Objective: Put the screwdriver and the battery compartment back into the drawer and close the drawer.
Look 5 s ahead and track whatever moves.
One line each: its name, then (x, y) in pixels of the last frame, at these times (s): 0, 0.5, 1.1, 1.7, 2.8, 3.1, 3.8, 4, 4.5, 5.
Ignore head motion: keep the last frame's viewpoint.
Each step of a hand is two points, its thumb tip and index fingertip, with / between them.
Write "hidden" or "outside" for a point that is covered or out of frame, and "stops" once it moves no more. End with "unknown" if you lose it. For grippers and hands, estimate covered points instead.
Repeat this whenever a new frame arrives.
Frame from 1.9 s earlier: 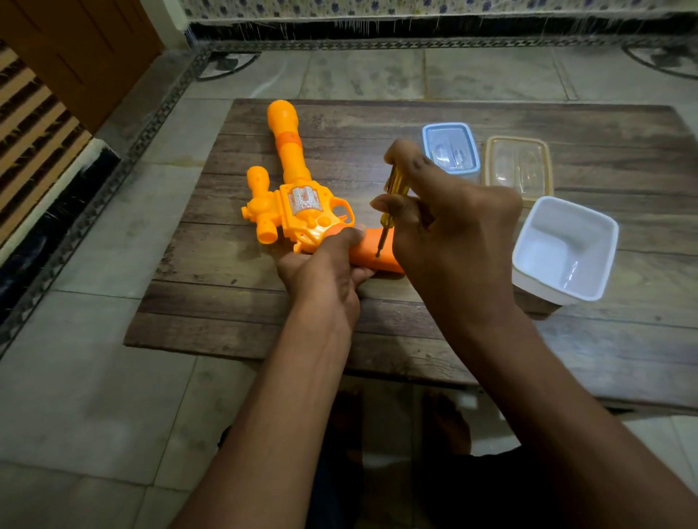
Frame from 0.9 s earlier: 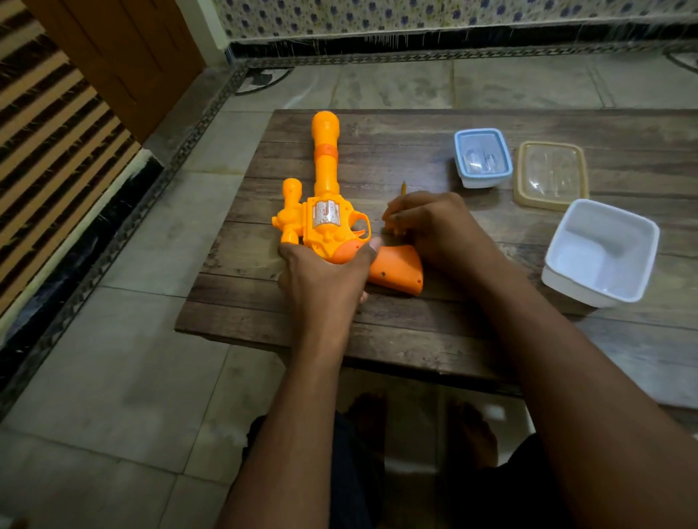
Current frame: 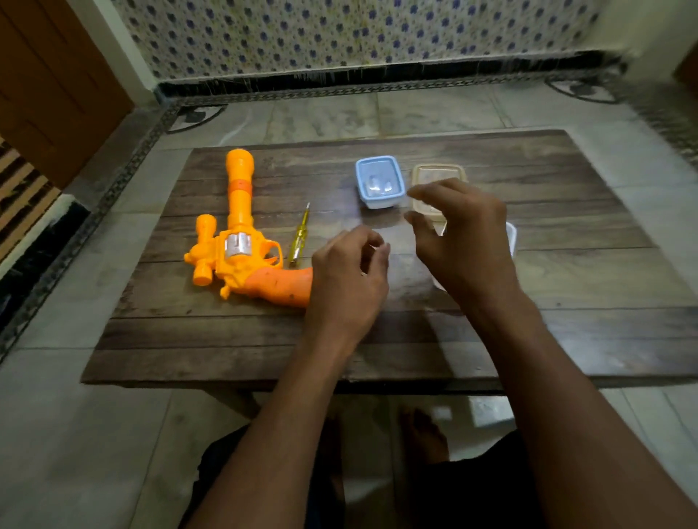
yellow screwdriver: (299, 238) (299, 238) (299, 238) (299, 238) (299, 238) (299, 238) (299, 238) (299, 238) (321, 214) (335, 199)
white plastic container: (509, 240) (471, 258) (485, 257) (478, 258) (430, 267) (424, 263) (394, 236) (385, 240) (393, 240) (392, 233)
clear lid with beige rim: (437, 180) (437, 180) (433, 221) (415, 240) (433, 251) (423, 248) (393, 227) (384, 234) (391, 235) (391, 228)
left hand: (384, 242)/(383, 244) (430, 246)/(440, 241) (440, 241)/(428, 242) (452, 265)/(413, 262) (449, 250)/(408, 230) (400, 227)/(406, 251) (349, 185)/(375, 213) (342, 183)/(357, 221) (301, 232)/(305, 220) (367, 191)/(364, 210)
right hand: (416, 214)/(412, 191) (527, 244)/(521, 217) (539, 234)/(536, 218) (524, 235)/(531, 221) (450, 237)/(457, 235) (440, 229)/(447, 225) (426, 167)/(412, 233) (417, 176)/(405, 237) (416, 179)/(423, 236) (421, 168)/(414, 230)

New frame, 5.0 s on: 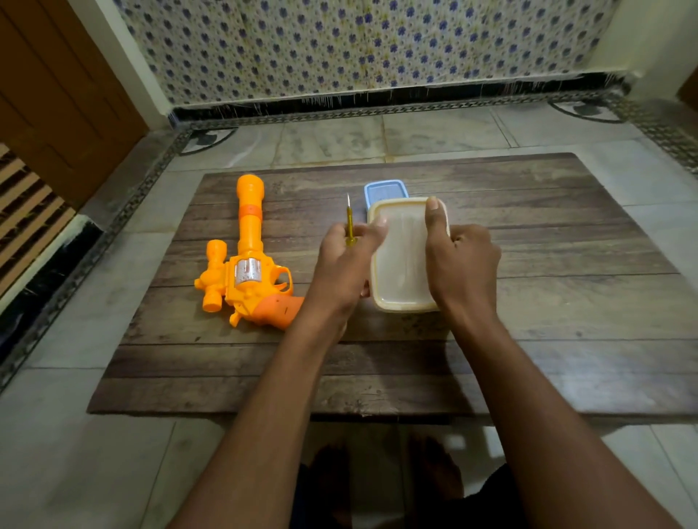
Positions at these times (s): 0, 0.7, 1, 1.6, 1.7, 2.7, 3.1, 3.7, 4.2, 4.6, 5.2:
yellow screwdriver: (350, 227) (309, 193) (316, 186) outside outside hidden hidden hidden hidden hidden hidden
white plastic container: (406, 257) (351, 207) (356, 200) outside outside hidden hidden hidden hidden hidden hidden
clear lid with beige rim: (406, 254) (352, 203) (357, 196) outside outside hidden hidden hidden hidden hidden hidden
small blue lidded battery box: (385, 193) (391, 201) (395, 194) outside outside hidden hidden hidden hidden hidden hidden
left hand: (382, 219)/(378, 236) (344, 183)/(342, 190) (347, 174)/(345, 181) outside outside unknown
right hand: (438, 196)/(430, 258) (402, 189)/(414, 207) (405, 192)/(418, 209) outside outside unknown

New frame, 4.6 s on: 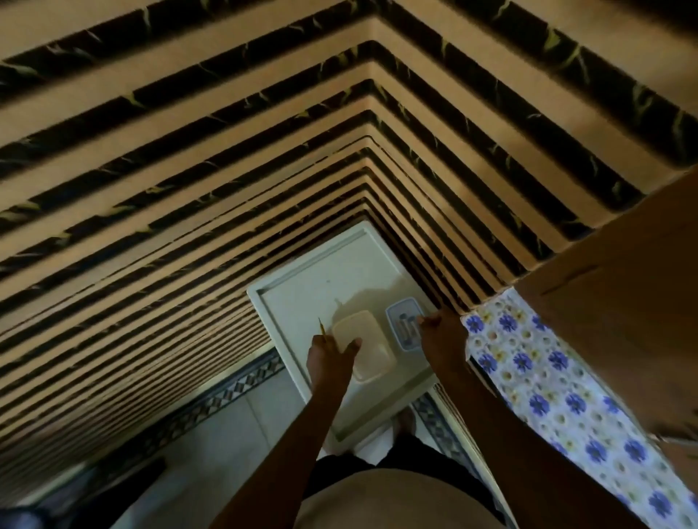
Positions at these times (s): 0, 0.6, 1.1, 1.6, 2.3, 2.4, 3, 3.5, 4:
yellow screwdriver: (324, 334) (319, 348) (327, 363) stops
ribbed drawer flap with orange handle: (393, 409) (393, 409) (393, 409) (393, 409) (406, 405) (410, 415) (422, 437) (408, 412) (402, 405)
left hand: (356, 337)/(333, 343) (323, 365)/(320, 365) (338, 391)/(323, 385) (355, 442)/(327, 408) (355, 442)/(331, 409) (356, 443)/(332, 409) (351, 441)/(331, 411) (351, 442)/(331, 413) (354, 384)/(343, 373)
right hand: (420, 320)/(427, 328) (423, 320)/(428, 327) (438, 345)/(448, 360) (415, 440)/(411, 426) (413, 456)/(405, 443) (427, 473)/(418, 462) (441, 493)/(434, 488) (414, 421)/(412, 424) (423, 374)/(436, 362)

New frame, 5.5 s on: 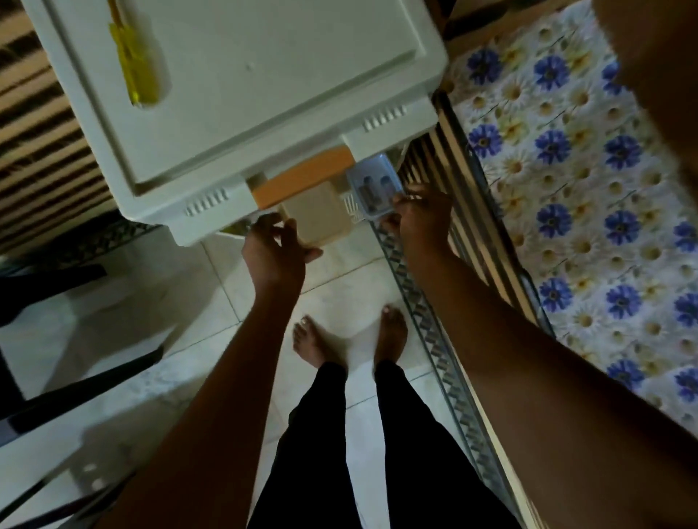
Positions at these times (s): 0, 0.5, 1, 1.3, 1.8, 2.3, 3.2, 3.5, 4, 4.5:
yellow screwdriver: (130, 49) (130, 49) (130, 49) (130, 49) (129, 30) (300, 285) hidden hidden hidden hidden
white plastic container: (316, 215) (316, 182) (317, 190) hidden hidden hidden hidden hidden hidden hidden
clear lid with beige rim: (316, 213) (316, 179) (317, 188) hidden hidden hidden hidden hidden hidden hidden
small blue lidded battery box: (376, 187) (367, 158) (364, 163) hidden hidden hidden hidden hidden hidden hidden
ribbed drawer flap with orange handle: (303, 177) (303, 177) (303, 177) (303, 177) (303, 177) (303, 177) (303, 177) (303, 177) (314, 189) (343, 232)
left hand: (292, 224)/(279, 217) (291, 200)/(282, 208) (299, 218)/(295, 212) (260, 188)/(267, 190) (109, 53)/(105, 55) (305, 308)/(304, 301) unknown
right hand: (393, 205)/(396, 193) (368, 147)/(395, 162) (373, 195)/(381, 186) (381, 148)/(382, 142) (335, 90)/(330, 79) (340, 108)/(334, 79) (345, 134)/(341, 83) (344, 175)/(338, 153) (343, 213)/(333, 197) (379, 306)/(393, 294)

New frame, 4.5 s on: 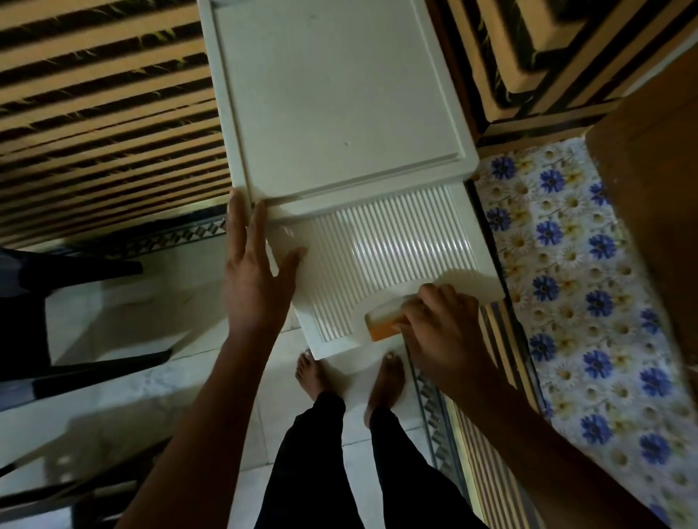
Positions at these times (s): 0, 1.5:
ribbed drawer flap with orange handle: (382, 265) (354, 227)
left hand: (299, 245)/(253, 199) (325, 236)/(317, 241)
right hand: (402, 324)/(414, 317) (367, 239)/(394, 233)

